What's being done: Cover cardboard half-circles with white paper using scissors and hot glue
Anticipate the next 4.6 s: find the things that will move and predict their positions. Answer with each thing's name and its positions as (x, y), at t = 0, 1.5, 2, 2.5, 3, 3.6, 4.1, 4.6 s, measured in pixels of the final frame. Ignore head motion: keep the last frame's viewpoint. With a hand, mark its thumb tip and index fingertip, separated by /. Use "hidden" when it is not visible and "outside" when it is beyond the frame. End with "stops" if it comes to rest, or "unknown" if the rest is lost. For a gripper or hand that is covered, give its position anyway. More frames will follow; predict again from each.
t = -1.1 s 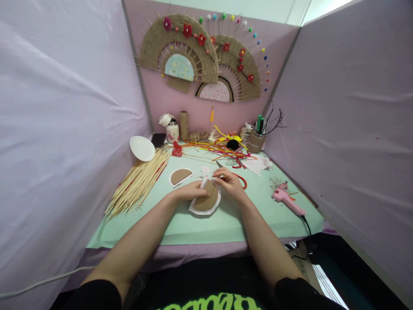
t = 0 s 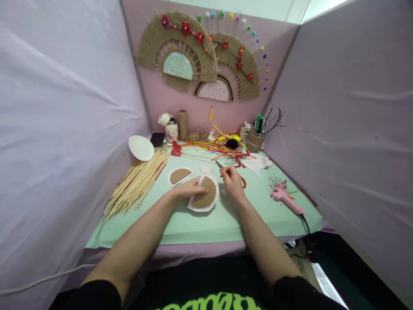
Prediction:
left hand: (208, 192)/(210, 188) (210, 178)/(209, 176) (206, 178)/(207, 182) (203, 179)/(204, 183) (195, 172)/(195, 176) (203, 173)/(204, 174) (201, 172)/(202, 175) (197, 170)/(197, 167)
right hand: (222, 170)/(224, 173) (215, 177)/(211, 176) (211, 179)/(207, 179) (209, 179)/(205, 180) (210, 176)/(206, 174) (216, 170)/(210, 170) (217, 170)/(209, 170) (224, 166)/(219, 167)

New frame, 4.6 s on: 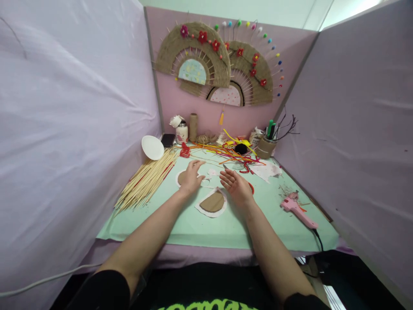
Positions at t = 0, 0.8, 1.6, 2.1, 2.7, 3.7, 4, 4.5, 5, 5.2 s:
cardboard half-circle on white paper: (212, 202) (212, 202) (212, 197) (213, 205) (196, 166) (190, 160) (192, 161) (206, 172) (191, 165) (186, 161)
red and yellow scissors: (245, 183) (245, 183) (245, 183) (245, 183) (237, 183) (228, 165) (226, 166) (232, 167) (221, 173) (215, 177)
left hand: (204, 172)/(204, 169) (214, 197)/(210, 187) (217, 194)/(220, 188) (217, 197)/(216, 197) (194, 163)/(195, 159) (191, 160)/(192, 155) (194, 161)/(194, 155) (209, 171)/(207, 166) (199, 165)/(199, 159) (192, 160)/(193, 155)
right hand: (232, 170)/(227, 170) (218, 185)/(217, 187) (219, 180)/(219, 182) (216, 189)/(214, 188) (237, 171)/(238, 171) (224, 167)/(228, 168) (225, 164)/(225, 169) (219, 173)/(223, 169) (216, 174)/(220, 173) (210, 178)/(215, 178)

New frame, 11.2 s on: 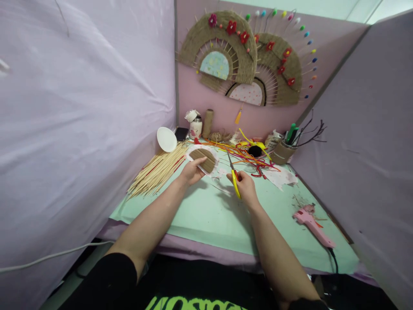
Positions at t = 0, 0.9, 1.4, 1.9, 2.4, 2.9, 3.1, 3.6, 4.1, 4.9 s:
cardboard half-circle on white paper: (203, 160) (197, 157) (222, 178) (225, 181) (227, 189) (224, 176) (223, 176) (227, 180) (227, 184) (218, 172)
red and yellow scissors: (234, 176) (246, 179) (248, 179) (257, 183) stops
left hand: (207, 158)/(210, 154) (196, 148)/(202, 148) (224, 172)/(223, 170) (226, 180)/(225, 172) (219, 164)/(227, 177) (227, 175)/(229, 171) (228, 176)/(229, 171) (231, 180)/(229, 171) (234, 185)/(231, 174) (223, 172)/(221, 167)
right hand: (226, 173)/(237, 181) (247, 183)/(251, 181) (247, 184)/(253, 180) (239, 171)/(237, 171) (234, 176)/(232, 173) (235, 166)/(229, 170) (234, 166)/(227, 171) (242, 166)/(233, 168) (239, 168)/(235, 177) (311, 225)/(317, 223)

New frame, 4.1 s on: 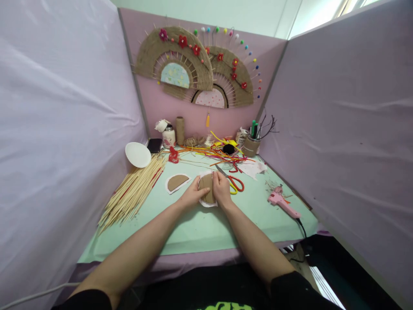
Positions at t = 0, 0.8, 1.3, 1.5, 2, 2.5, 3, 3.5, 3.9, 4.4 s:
cardboard half-circle on white paper: (206, 189) (196, 179) (197, 179) (196, 179) (200, 183) stops
pink hot glue gun: (282, 202) (282, 198) (288, 187) (275, 177) (228, 187) (226, 187) (226, 187) (226, 187) stops
left hand: (212, 188)/(209, 178) (201, 178)/(199, 173) (199, 176)/(198, 173) (200, 176)/(198, 172) (201, 179)/(202, 178) (203, 180)/(202, 181) (203, 180)/(203, 181) (203, 181)/(203, 181) (202, 180)/(202, 180) (200, 178)/(199, 180)
right hand: (214, 171)/(213, 180) (282, 205)/(287, 202) (283, 187)/(281, 191) (276, 178)/(267, 176) (231, 191)/(222, 192) (228, 192)/(221, 193) (228, 192)/(221, 192) (227, 192)/(221, 192) (227, 193)/(221, 193) (225, 194)/(219, 196)

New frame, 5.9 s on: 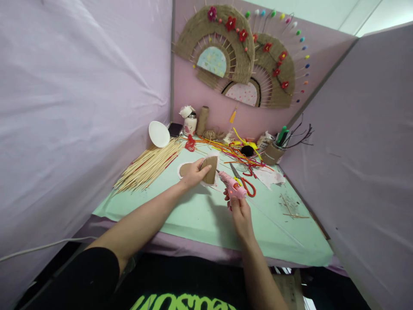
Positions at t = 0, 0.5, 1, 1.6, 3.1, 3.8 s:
cardboard half-circle on white paper: (210, 170) (210, 171) (209, 169) (206, 164) (203, 158) (219, 172)
pink hot glue gun: (233, 187) (233, 187) (231, 187) (228, 188) (280, 205) (284, 209)
left hand: (211, 166)/(209, 167) (212, 167)/(211, 168) (210, 165)/(209, 165) (207, 161)/(206, 160) (203, 157)/(201, 152) (216, 173)/(217, 165)
right hand: (232, 195)/(225, 195) (233, 194)/(225, 194) (231, 195)/(225, 195) (229, 196)/(223, 191) (280, 206)/(285, 209) (219, 163)/(214, 164)

